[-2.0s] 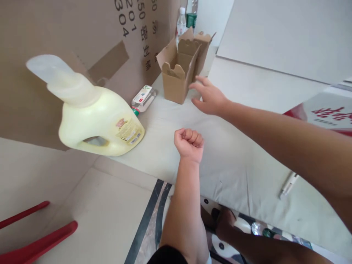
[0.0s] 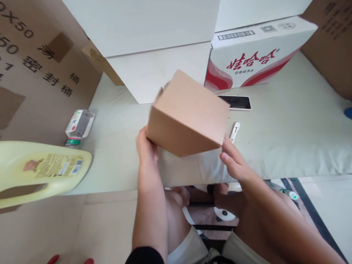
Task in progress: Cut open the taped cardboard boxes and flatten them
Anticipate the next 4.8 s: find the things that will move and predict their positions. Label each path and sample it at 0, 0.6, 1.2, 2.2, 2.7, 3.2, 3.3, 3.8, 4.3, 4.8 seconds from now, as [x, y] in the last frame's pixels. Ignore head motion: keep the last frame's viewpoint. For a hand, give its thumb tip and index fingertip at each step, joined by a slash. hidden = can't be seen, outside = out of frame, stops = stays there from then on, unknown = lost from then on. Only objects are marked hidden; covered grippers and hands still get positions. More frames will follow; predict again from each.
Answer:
small brown cardboard box: [188, 116] [197, 130] [201, 127] [200, 122] [201, 124] [174, 118] [173, 118] [175, 115] [197, 118] [200, 119]
white utility knife: [234, 133] [234, 133] [235, 132] [248, 170] [304, 169] [249, 143] stops
right hand: [217, 154]/[206, 137] [223, 145]/[215, 134] [233, 140]/[235, 129] [220, 151]/[215, 151] [266, 152]/[264, 156] [222, 144]/[218, 137] [214, 148]/[209, 138] [200, 142]/[197, 131] unknown

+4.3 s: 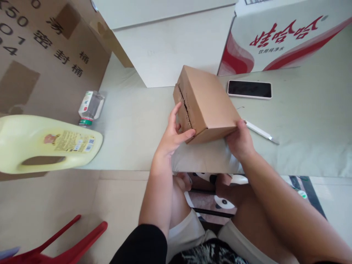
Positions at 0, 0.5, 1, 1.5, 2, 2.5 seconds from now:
small brown cardboard box: [206, 104] [208, 106] [206, 104] [188, 100] [207, 101] [211, 99]
white utility knife: [260, 132] [260, 132] [260, 132] [257, 123] [247, 160] [236, 168]
left hand: [194, 131]/[181, 103] [183, 129]/[178, 105] [185, 122]/[178, 109] [187, 120]/[172, 108] [200, 127]/[190, 114] [203, 128]/[193, 115]

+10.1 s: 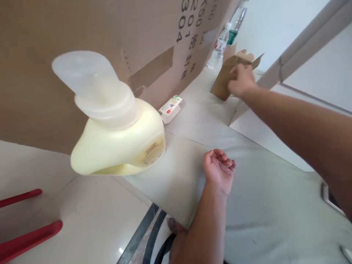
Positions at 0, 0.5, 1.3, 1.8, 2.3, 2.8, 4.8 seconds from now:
small brown cardboard box: [231, 75] [229, 75] [346, 259] outside outside [346, 262] [349, 261]
white utility knife: [347, 253] [347, 253] hidden hidden hidden hidden outside
left hand: [214, 152]/[219, 155] [215, 152]/[221, 154] [300, 195]/[292, 185] outside outside/[351, 231] outside outside
right hand: [230, 82]/[231, 76] [223, 80]/[225, 79] outside outside outside unknown

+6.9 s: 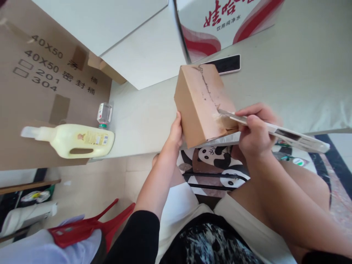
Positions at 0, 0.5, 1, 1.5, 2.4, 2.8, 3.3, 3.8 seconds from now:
small brown cardboard box: [196, 112] [207, 109] [200, 112] [202, 111] [201, 115] [191, 114] [178, 124] [186, 115]
white utility knife: [278, 131] [265, 134] [205, 154] [222, 156] [222, 123] [222, 115] stops
right hand: [243, 120]/[233, 119] [231, 118]/[222, 125] [192, 139]/[194, 133] [198, 132]/[198, 141] unknown

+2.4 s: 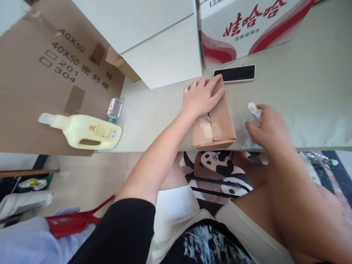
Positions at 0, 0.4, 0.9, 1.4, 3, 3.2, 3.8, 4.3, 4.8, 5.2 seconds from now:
small brown cardboard box: [213, 117] [205, 116] [191, 124] [201, 116] [196, 132] [195, 123] [200, 116] [210, 96] [256, 35] outside
white utility knife: [237, 128] [235, 120] stops
left hand: [220, 90]/[221, 77] [196, 88]/[195, 96] [171, 130]/[173, 128] [167, 123]/[168, 123] [173, 134]/[171, 129] unknown

